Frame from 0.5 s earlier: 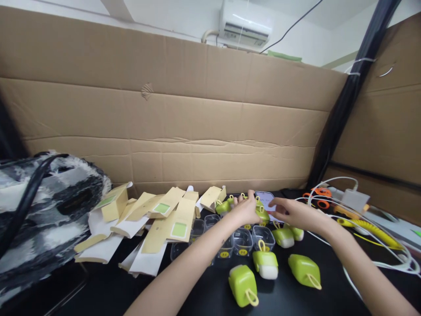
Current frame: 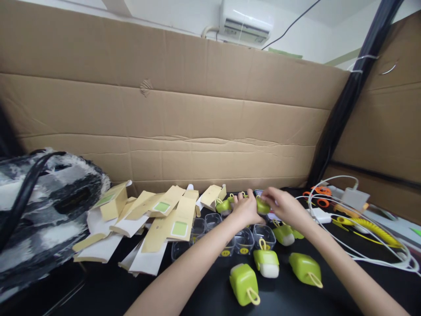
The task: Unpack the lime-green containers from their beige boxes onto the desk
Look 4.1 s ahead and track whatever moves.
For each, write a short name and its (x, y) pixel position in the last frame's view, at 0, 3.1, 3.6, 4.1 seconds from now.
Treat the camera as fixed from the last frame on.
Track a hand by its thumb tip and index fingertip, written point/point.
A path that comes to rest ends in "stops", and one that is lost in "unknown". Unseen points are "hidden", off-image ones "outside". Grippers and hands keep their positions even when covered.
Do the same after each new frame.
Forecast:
lime-green container shell: (262, 206) (210, 299) (217, 299) (226, 298)
white inner bottle: hidden (188, 315) (186, 315) (179, 298)
left hand: (267, 214)/(257, 196) (219, 312)/outside (219, 298)/(206, 308) (200, 263)/(199, 268)

